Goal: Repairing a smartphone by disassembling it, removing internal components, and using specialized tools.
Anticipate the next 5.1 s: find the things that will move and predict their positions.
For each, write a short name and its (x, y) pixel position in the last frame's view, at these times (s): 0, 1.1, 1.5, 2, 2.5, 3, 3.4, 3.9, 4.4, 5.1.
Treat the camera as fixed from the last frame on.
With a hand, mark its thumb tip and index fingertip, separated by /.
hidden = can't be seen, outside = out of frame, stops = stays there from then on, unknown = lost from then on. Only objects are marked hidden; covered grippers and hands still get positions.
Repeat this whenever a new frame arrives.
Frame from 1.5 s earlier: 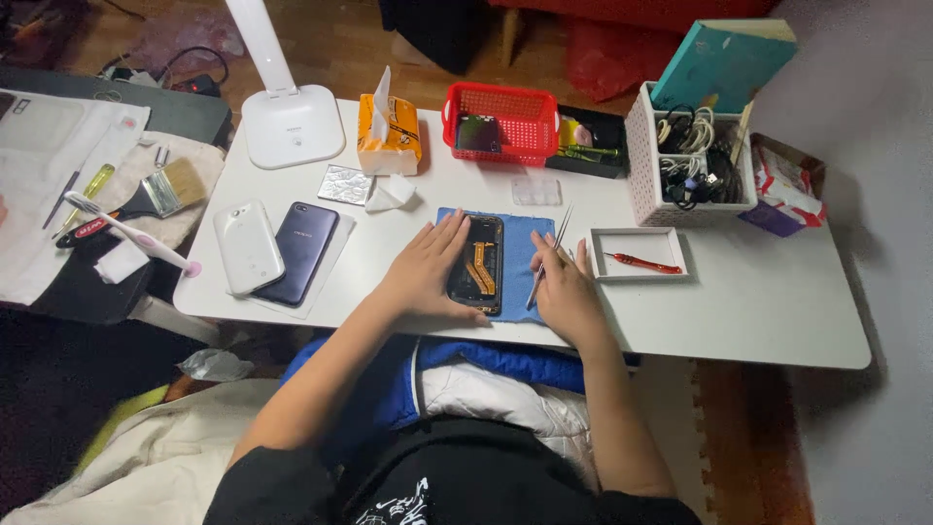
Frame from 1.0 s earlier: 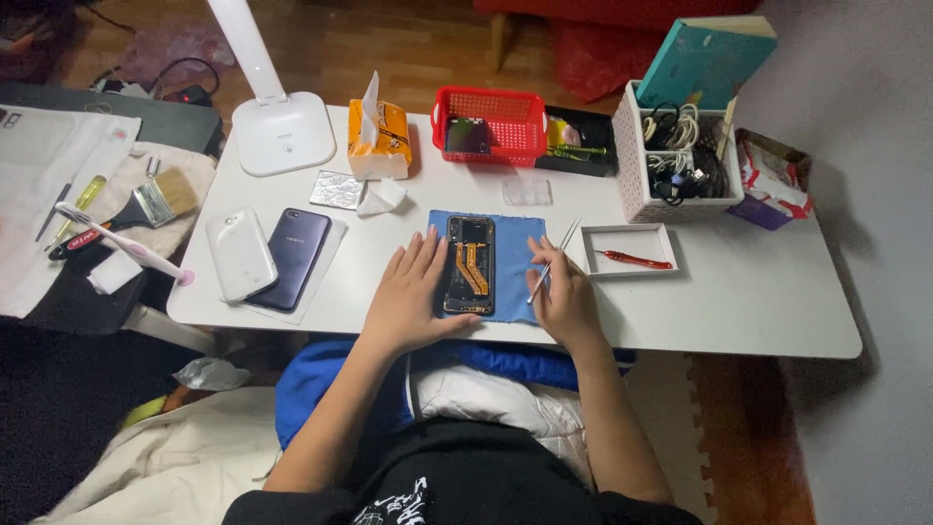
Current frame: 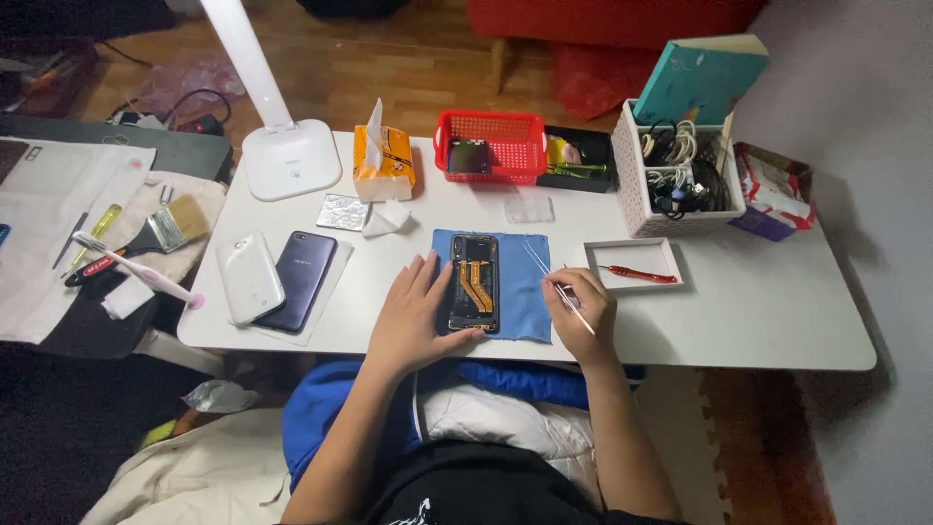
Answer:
metal tweezers: (560, 289) (555, 290) (554, 290) (550, 287) (543, 272) (550, 288) (555, 296) (541, 309) stops
left hand: (484, 339)/(449, 267) (508, 349)/(489, 287) (507, 349)/(490, 290) (508, 347)/(494, 290) (507, 347)/(493, 291) (508, 345)/(485, 288) (505, 345)/(488, 295) stops
right hand: (544, 281)/(546, 279) (537, 284)/(535, 278) (541, 282)/(536, 278) (531, 280)/(528, 279) (529, 260)/(526, 260) (553, 281)/(543, 272) (560, 272)/(546, 261) (505, 222)/(509, 210) (510, 215)/(512, 197) (507, 222)/(515, 203)

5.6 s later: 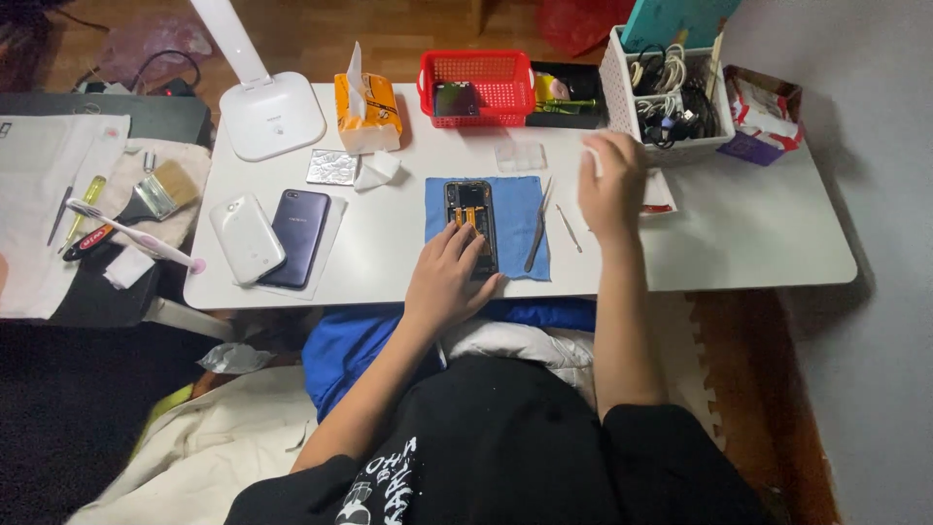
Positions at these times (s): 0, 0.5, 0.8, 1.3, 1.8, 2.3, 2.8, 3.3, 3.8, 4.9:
red precision screwdriver: (652, 209) (637, 185) (629, 171) (500, 103) (533, 128) (502, 152) stops
shallow white box tray: (639, 194) (625, 200) (621, 206) stops
right hand: (589, 152)/(584, 142) (609, 206)/(605, 198) (631, 169)/(627, 168) (516, 109)/(501, 99) (509, 128)/(487, 153) (480, 151)/(490, 164) (486, 145)/(496, 162) (472, 160)/(484, 146) (483, 158)/(489, 132) (483, 158)/(488, 141)

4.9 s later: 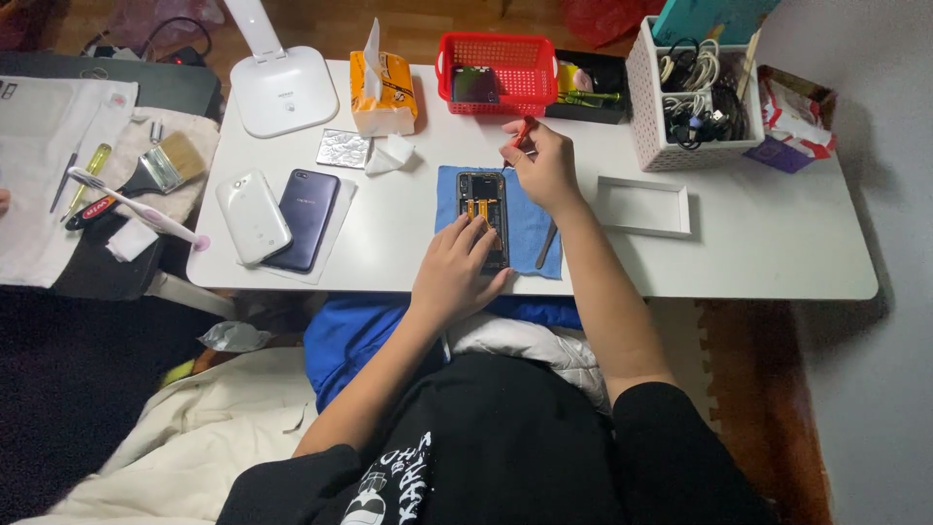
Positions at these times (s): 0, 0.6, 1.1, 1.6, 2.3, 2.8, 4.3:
red precision screwdriver: (518, 140) (518, 139) (497, 143) (505, 141) (511, 147) (511, 146) (513, 139)
right hand: (502, 147)/(508, 130) (502, 147)/(506, 130) (491, 146)/(485, 111) (487, 140)/(491, 117) (515, 125)/(520, 101) (512, 128)/(519, 101) (502, 130)/(510, 108)

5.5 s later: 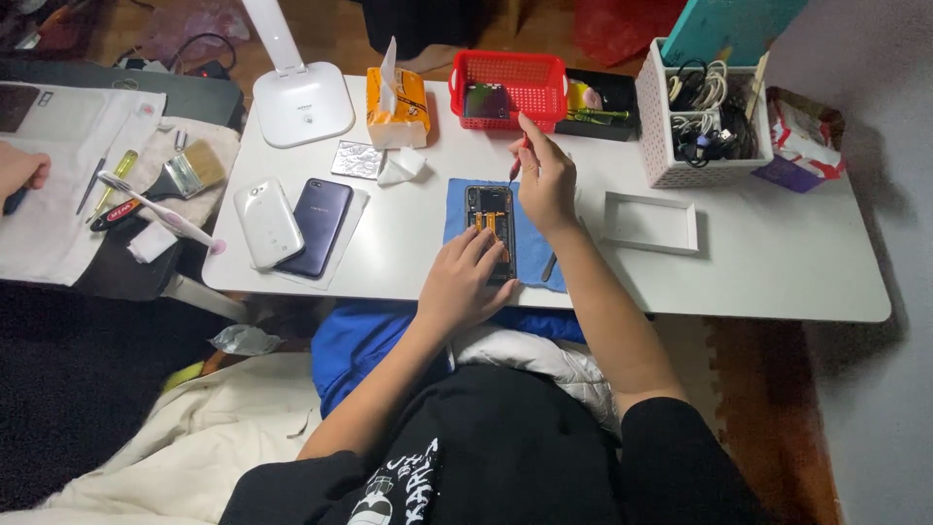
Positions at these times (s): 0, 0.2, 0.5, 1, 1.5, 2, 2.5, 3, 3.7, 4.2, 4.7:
red precision screwdriver: (518, 160) (516, 154) (516, 152) (520, 151) (523, 155) (528, 154) (514, 174) (512, 173) (512, 163) (560, 145) (562, 140)
right hand: (521, 146)/(518, 121) (508, 148)/(509, 121) (514, 146)/(513, 116) (510, 146)/(521, 114) (515, 148)/(527, 115) (527, 143)/(538, 112) (503, 189)/(510, 186) (507, 183)/(516, 185) (508, 175)/(520, 179) (545, 150)/(552, 158) (548, 125)/(549, 149)

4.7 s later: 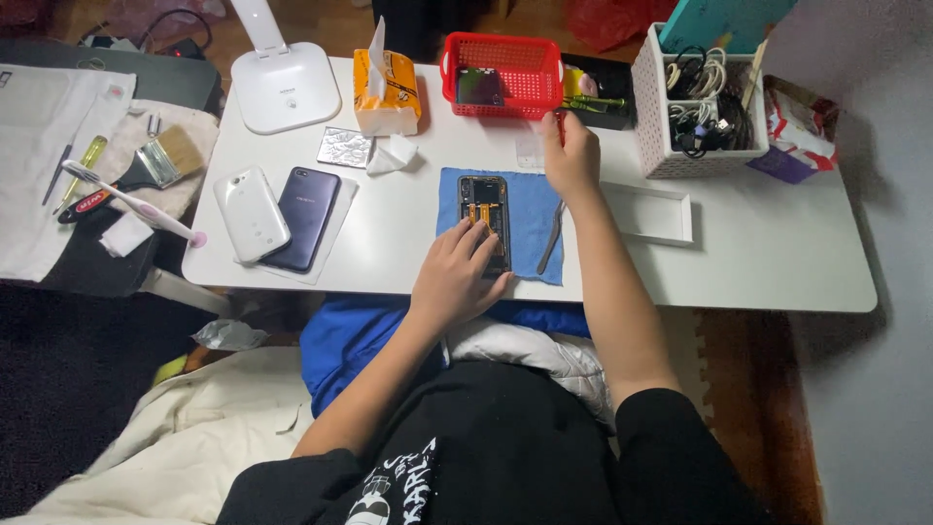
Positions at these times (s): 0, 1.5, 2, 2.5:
red precision screwdriver: (560, 127) (508, 147) (492, 137) (493, 139)
right hand: (546, 111)/(545, 137) (501, 142)/(516, 105) (483, 134)/(483, 102) (489, 128)/(481, 109)

